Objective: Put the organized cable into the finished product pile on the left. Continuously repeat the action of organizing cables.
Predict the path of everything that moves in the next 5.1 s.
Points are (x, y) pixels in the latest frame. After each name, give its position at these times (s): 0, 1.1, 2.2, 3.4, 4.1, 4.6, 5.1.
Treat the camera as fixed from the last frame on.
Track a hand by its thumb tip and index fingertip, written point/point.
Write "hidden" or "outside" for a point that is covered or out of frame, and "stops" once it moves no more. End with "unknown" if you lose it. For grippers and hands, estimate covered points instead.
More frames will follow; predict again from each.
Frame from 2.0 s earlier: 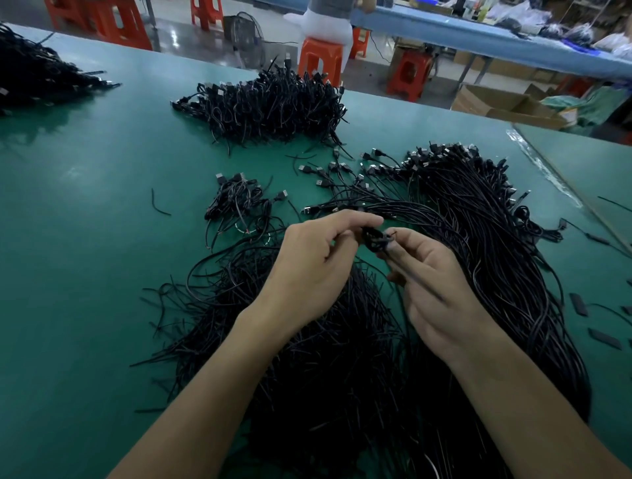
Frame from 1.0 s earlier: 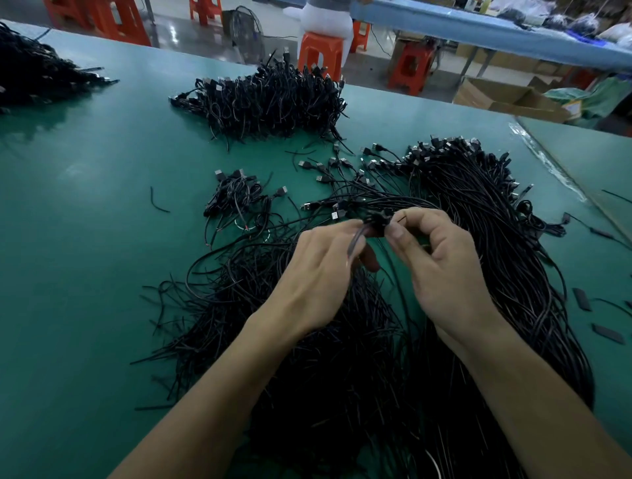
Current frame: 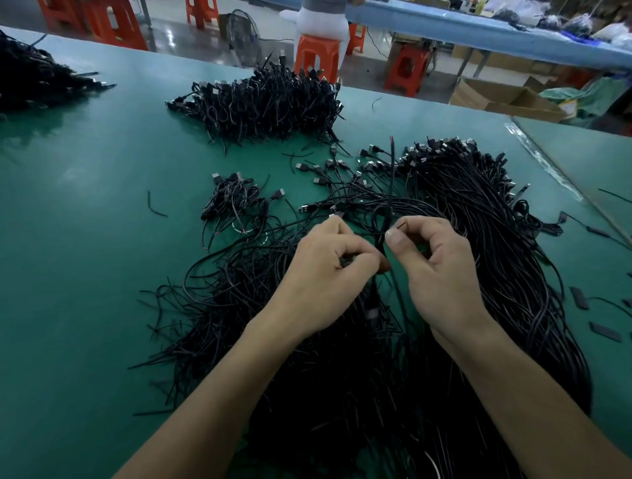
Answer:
black USB cable: hidden hidden hidden (364, 211) (366, 209) (325, 254) (343, 251)
left hand: (374, 251)/(390, 263) (380, 246)/(382, 191) (287, 200)/(283, 189) (347, 184)/(322, 210) (363, 219)/(361, 287) (320, 195)/(350, 207) (362, 203)/(362, 273)
right hand: (387, 230)/(387, 231) (373, 249)/(363, 251) (400, 269)/(400, 267) (379, 236)/(379, 214) (389, 206)/(375, 228) (339, 265)/(358, 297) (368, 204)/(363, 235)

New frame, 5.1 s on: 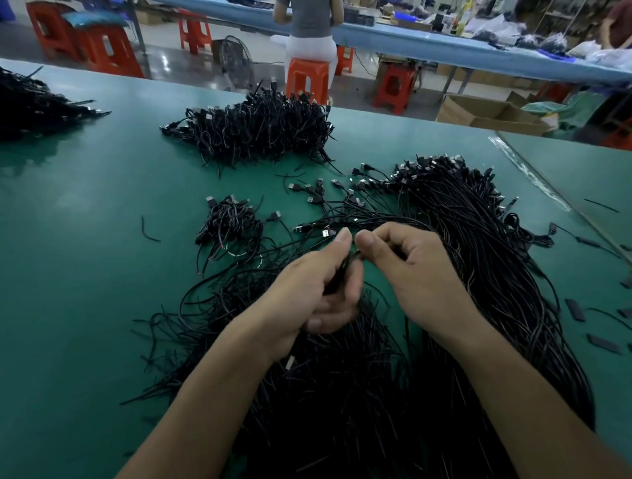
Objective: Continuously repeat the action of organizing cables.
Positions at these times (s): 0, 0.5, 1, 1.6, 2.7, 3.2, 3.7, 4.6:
black USB cable: (338, 277) (308, 248) (302, 260) (343, 290) (336, 295) (318, 260) (292, 240) (302, 249)
left hand: (354, 229)/(356, 299) (323, 222)/(346, 225) (320, 214)/(340, 252) (359, 253)/(362, 304) (344, 255)/(384, 280) (314, 224)/(315, 282) (271, 210)/(272, 266) (297, 223)/(285, 255)
right hand: (360, 231)/(356, 259) (335, 287)/(344, 318) (341, 258)/(336, 281) (345, 293)/(354, 298) (335, 267)/(350, 269) (341, 287)/(361, 267) (343, 333)/(360, 347) (369, 274)/(371, 284)

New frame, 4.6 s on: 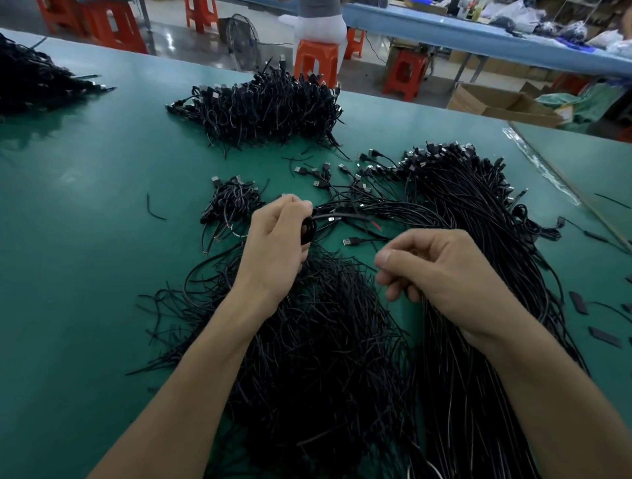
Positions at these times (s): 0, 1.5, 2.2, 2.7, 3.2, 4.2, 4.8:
black USB cable: (308, 229) (326, 239) (336, 245) (328, 293) (322, 322) (328, 340) (333, 324)
black twist tie: (376, 263) (336, 242) hidden hidden hidden hidden hidden
left hand: (304, 203)/(291, 234) (331, 202)/(353, 234) (336, 209)/(339, 256) (367, 247)/(360, 276) (358, 257)/(362, 271) (402, 348)/(396, 318) (369, 309)/(392, 280)
right hand: (375, 256)/(377, 266) (348, 254)/(340, 250) (348, 255)/(342, 264) (351, 272)/(345, 275) (353, 259)/(352, 280) (371, 295)/(358, 297) (368, 269)/(354, 270)

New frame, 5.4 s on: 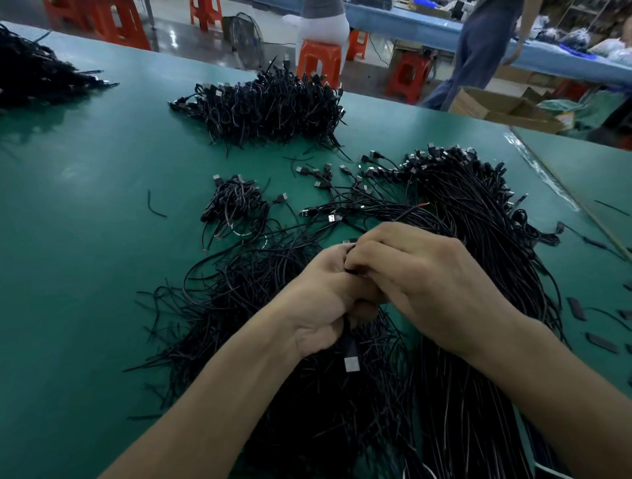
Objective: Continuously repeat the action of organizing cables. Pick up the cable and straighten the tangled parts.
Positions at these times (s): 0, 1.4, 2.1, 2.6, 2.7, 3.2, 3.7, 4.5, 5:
black USB cable: (348, 321) (385, 238) (389, 234) (369, 248) (373, 246) (389, 265) (386, 235) (385, 248) (284, 195)
black twist tie: hidden (393, 238) (400, 248) (375, 249) (377, 251) (393, 248) (391, 254) (386, 262) hidden
left hand: (376, 302)/(382, 282) (378, 229)/(394, 218) (392, 253)/(401, 260) (353, 219)/(381, 217) (375, 232)/(375, 205) (398, 256)/(394, 265) (367, 231)/(407, 260) (380, 267)/(388, 247) (286, 195)/(275, 178)
right hand: (369, 267)/(348, 261) (392, 242)/(431, 245) (401, 237)/(439, 244) (377, 256)/(409, 269) (374, 256)/(412, 271) (395, 249)/(436, 255) (391, 238)/(436, 259) (389, 262)/(441, 276) (412, 271)/(411, 268)

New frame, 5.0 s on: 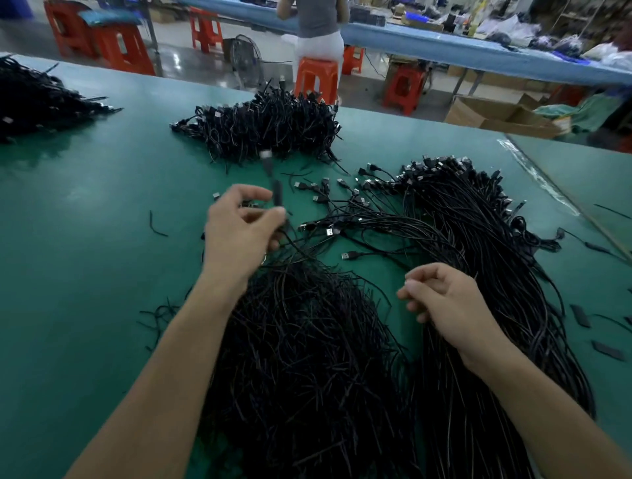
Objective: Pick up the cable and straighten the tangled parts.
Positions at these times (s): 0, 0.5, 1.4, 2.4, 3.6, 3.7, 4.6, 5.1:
black USB cable: hidden hidden (292, 261) (343, 220) (313, 277) (315, 278) (309, 270) (336, 286)
left hand: (281, 212)/(270, 197) (267, 218)/(261, 220) (327, 205)/(334, 221) (306, 183)/(308, 193) (313, 209)/(348, 228) (295, 202)/(338, 204) (299, 202)/(352, 212) (357, 244)/(360, 315)
right hand: (408, 283)/(406, 280) (412, 297)/(418, 296) (284, 294)/(330, 330) (389, 232)/(376, 244) (329, 272)/(314, 283) (327, 288)/(314, 300) (333, 277)/(332, 303) (353, 259)/(364, 265)

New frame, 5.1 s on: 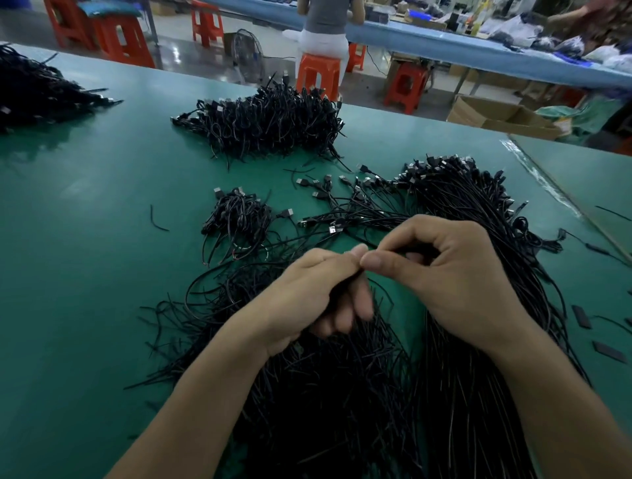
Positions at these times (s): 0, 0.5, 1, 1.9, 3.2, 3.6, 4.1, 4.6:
black USB cable: (344, 283) (307, 258) (346, 290) (339, 301) (311, 235) (317, 239) (315, 241) (321, 245)
left hand: (364, 241)/(367, 313) (305, 199)/(338, 196) (367, 248)/(371, 319) (347, 260)/(373, 293) (301, 208)/(293, 272) (309, 214)/(296, 271) (303, 211)/(292, 268) (320, 216)/(302, 272)
right hand: (362, 257)/(373, 263) (324, 305)/(330, 322) (356, 279)/(372, 279) (344, 279)/(356, 281) (359, 294)/(378, 281) (338, 341)/(355, 348) (371, 320)/(383, 342) (400, 294)/(385, 288)

